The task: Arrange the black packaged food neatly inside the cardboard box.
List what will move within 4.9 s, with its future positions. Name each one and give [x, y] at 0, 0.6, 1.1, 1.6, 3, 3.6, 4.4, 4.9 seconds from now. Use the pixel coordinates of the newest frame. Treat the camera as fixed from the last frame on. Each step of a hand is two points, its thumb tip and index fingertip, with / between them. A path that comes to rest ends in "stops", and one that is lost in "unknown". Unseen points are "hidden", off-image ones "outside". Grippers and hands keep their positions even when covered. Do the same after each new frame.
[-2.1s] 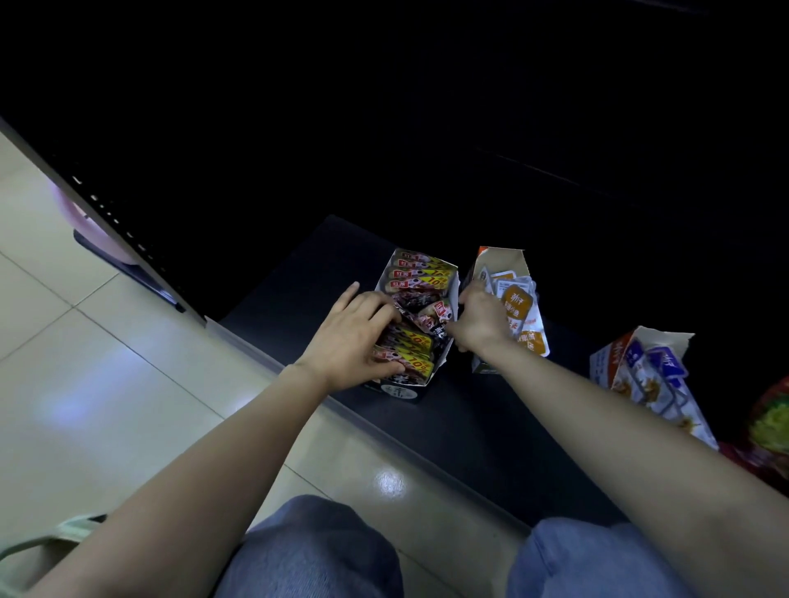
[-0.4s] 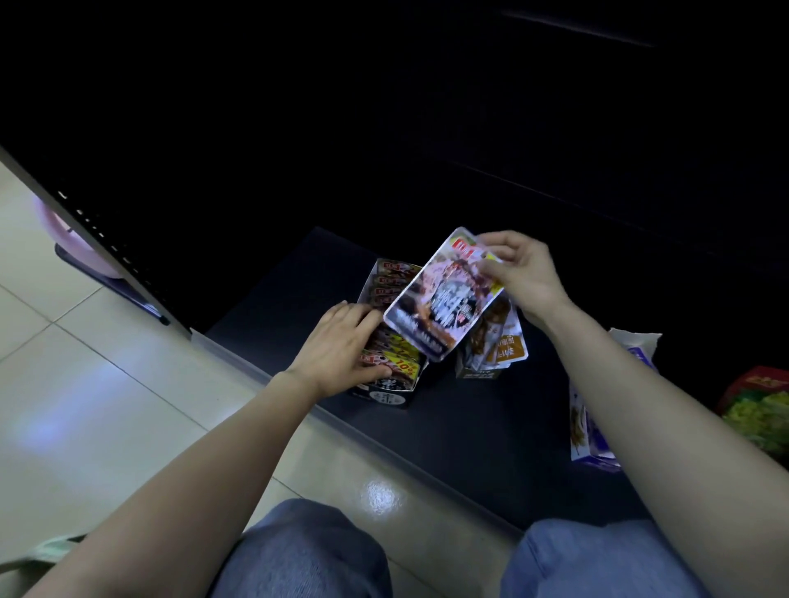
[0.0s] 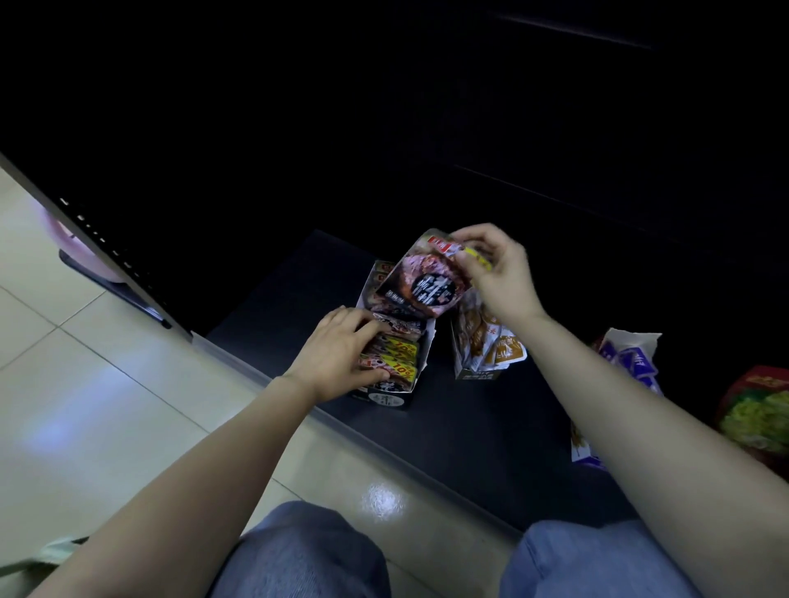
black snack packet with yellow corner: [430, 280] [406, 322] hidden hidden hidden hidden hidden hidden
left hand: [389, 372]/[386, 324] [390, 370]/[390, 323] [390, 369]/[388, 318] [390, 371]/[387, 322] [388, 365]/[361, 296] [376, 350]/[359, 291] [371, 313]/[366, 289] [367, 315]/[362, 284]
right hand: [459, 253]/[453, 240] [446, 283]/[436, 264] [420, 308]/[420, 306] [434, 279]/[425, 270] [398, 341]/[432, 303] [387, 315]/[402, 270] [400, 338]/[421, 288] [406, 345]/[405, 297]

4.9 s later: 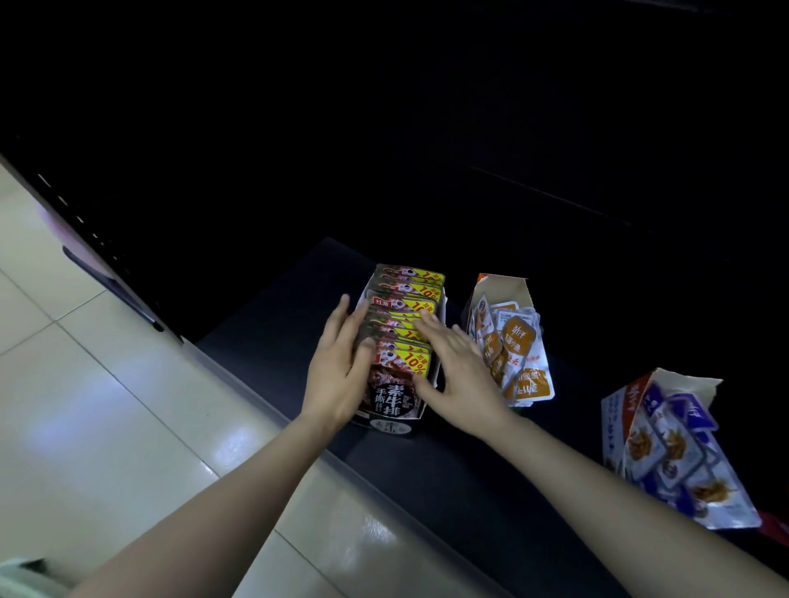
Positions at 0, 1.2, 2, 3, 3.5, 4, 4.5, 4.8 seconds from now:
left hand: [370, 331]/[368, 296] [352, 319]/[345, 292] [386, 382]/[383, 320] [388, 385]/[375, 310] [388, 380]/[361, 307] [370, 375]/[359, 341] [384, 381]/[371, 306] [383, 376]/[373, 311]
right hand: [414, 369]/[415, 314] [434, 341]/[449, 299] [421, 322]/[409, 319] [419, 316]/[411, 308] [438, 335]/[435, 320] [412, 371]/[425, 359] [454, 333]/[448, 314] [433, 322]/[436, 324]

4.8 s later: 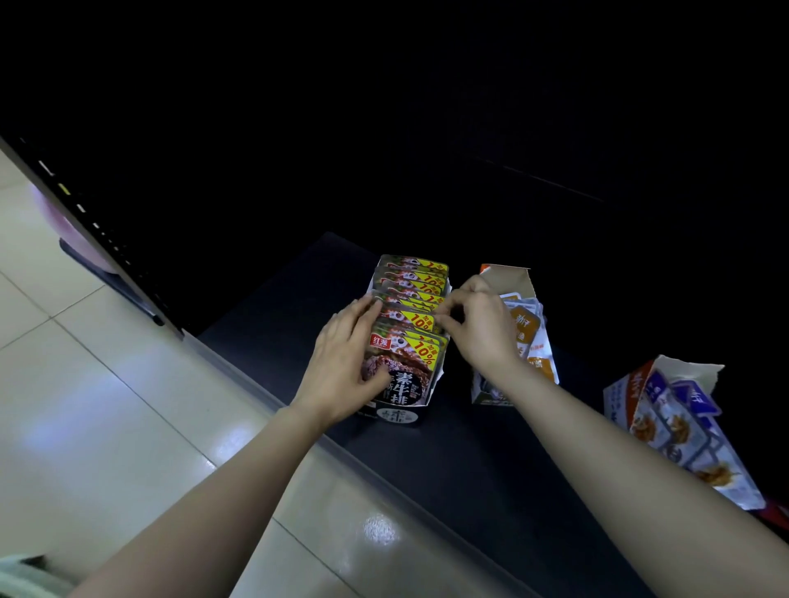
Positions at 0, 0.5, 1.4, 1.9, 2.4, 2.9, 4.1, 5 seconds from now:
black cardboard display box of snack packets: [406, 338] [404, 338] [405, 337] [403, 339] [403, 337] [403, 337] [389, 333] [377, 335]
left hand: [388, 364]/[378, 301] [395, 332]/[367, 290] [396, 310]/[392, 284] [389, 318]/[386, 298] [375, 321]/[364, 288] [379, 323]/[362, 289] [387, 359]/[387, 318] [355, 388]/[343, 325]
right hand: [437, 312]/[440, 313] [432, 320]/[447, 292] [435, 297]/[429, 290] [422, 303]/[423, 300] [424, 294]/[414, 280] [409, 305]/[404, 282] [410, 329]/[406, 304] [360, 360]/[353, 356]

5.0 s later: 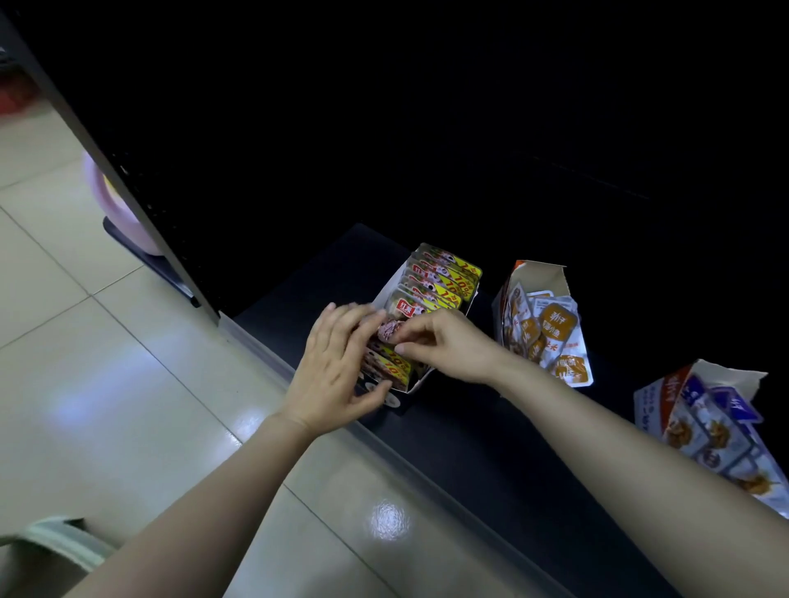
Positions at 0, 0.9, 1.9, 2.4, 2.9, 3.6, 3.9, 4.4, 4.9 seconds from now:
left hand: [391, 375]/[383, 313] [388, 376]/[385, 338] [396, 347]/[398, 312] [380, 328]/[374, 293] [372, 316]/[374, 292] [381, 323]/[391, 331] [378, 323]/[392, 331] [378, 324]/[391, 330] [382, 320]/[387, 313]
right hand: [397, 348]/[389, 344] [427, 323]/[436, 305] [412, 337]/[393, 326] [419, 327]/[410, 339] [389, 348]/[390, 331] [440, 328]/[447, 294] [443, 319]/[444, 292] [433, 322]/[434, 307] [410, 327]/[401, 317]

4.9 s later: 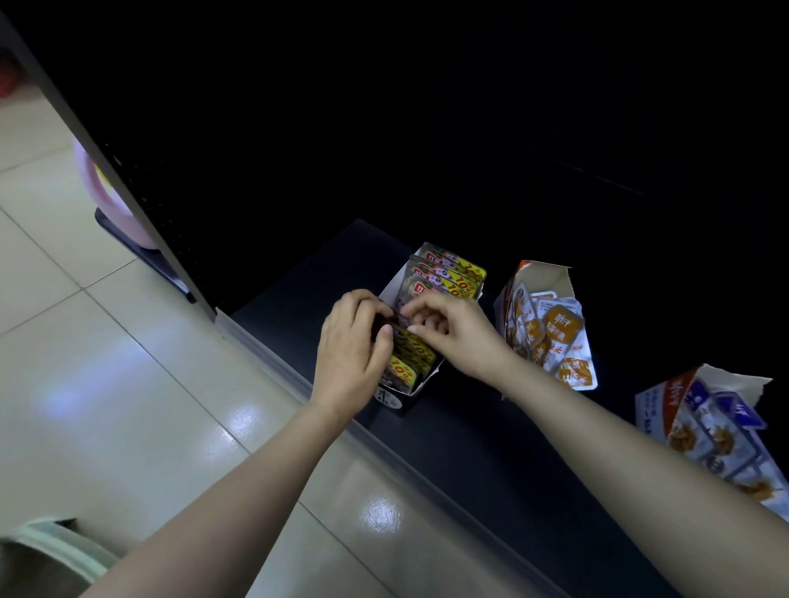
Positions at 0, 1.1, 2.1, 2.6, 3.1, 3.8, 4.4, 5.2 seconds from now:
black cardboard display box of snack packets: [418, 324] [419, 325] [424, 321] [424, 320] [423, 322] [423, 321] [419, 321] [408, 280]
left hand: [385, 321]/[389, 313] [390, 317]/[397, 311] [444, 349]/[409, 284] [440, 349]/[409, 296] [440, 355]/[408, 295] [448, 347]/[406, 277] [430, 377]/[384, 300] [410, 344]/[370, 268]
right hand: [413, 328]/[404, 317] [424, 327]/[431, 320] [466, 294]/[459, 270] [454, 318]/[458, 301] [441, 301]/[443, 302] [439, 316]/[437, 287] [421, 340]/[415, 308] [420, 300]/[445, 265]

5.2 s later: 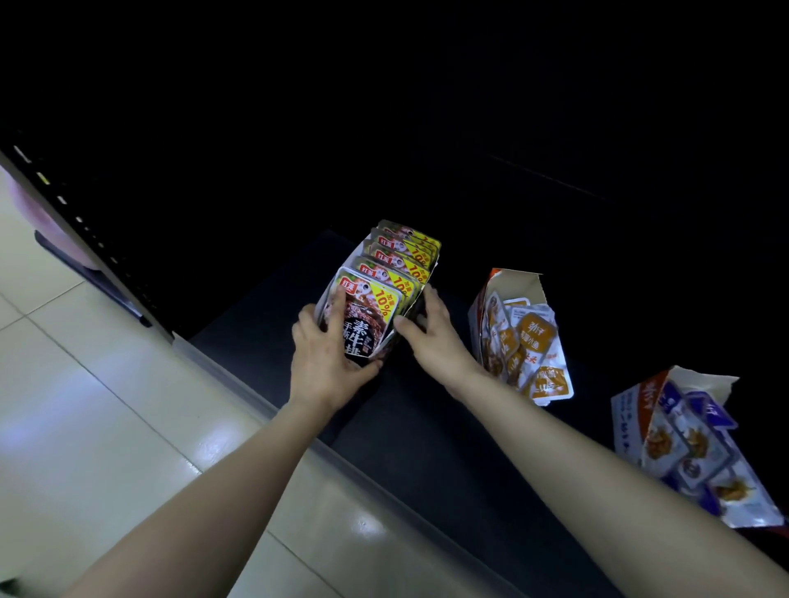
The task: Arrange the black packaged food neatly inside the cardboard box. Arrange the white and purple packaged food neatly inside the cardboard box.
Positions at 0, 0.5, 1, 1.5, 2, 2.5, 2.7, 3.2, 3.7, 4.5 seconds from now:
black cardboard display box of snack packets: [377, 293] [367, 270] [340, 240] [323, 229] stops
cardboard box of orange and white packets: [520, 338] [520, 338] [520, 338] [520, 338] [520, 338] [511, 345] [489, 362] [474, 385] stops
orange and white snack packet: hidden hidden hidden hidden hidden [528, 344] [502, 362] [482, 382] [482, 378] [504, 333]
left hand: [382, 360]/[337, 283] [374, 331]/[324, 261] [348, 294]/[311, 239] [322, 282]/[288, 238] [375, 289]/[374, 273] [482, 349]/[483, 344] [456, 358]/[457, 364] [455, 355]/[427, 375] [452, 375]/[443, 362] [464, 365]/[458, 357]
right hand: [390, 315]/[415, 276] [388, 271]/[389, 251] [342, 275]/[370, 226] [335, 261]/[355, 224] [416, 266]/[394, 255] [553, 331]/[540, 345] [526, 348]/[523, 367] [511, 371]/[515, 368] [491, 418]/[479, 387] [518, 324]/[511, 322]

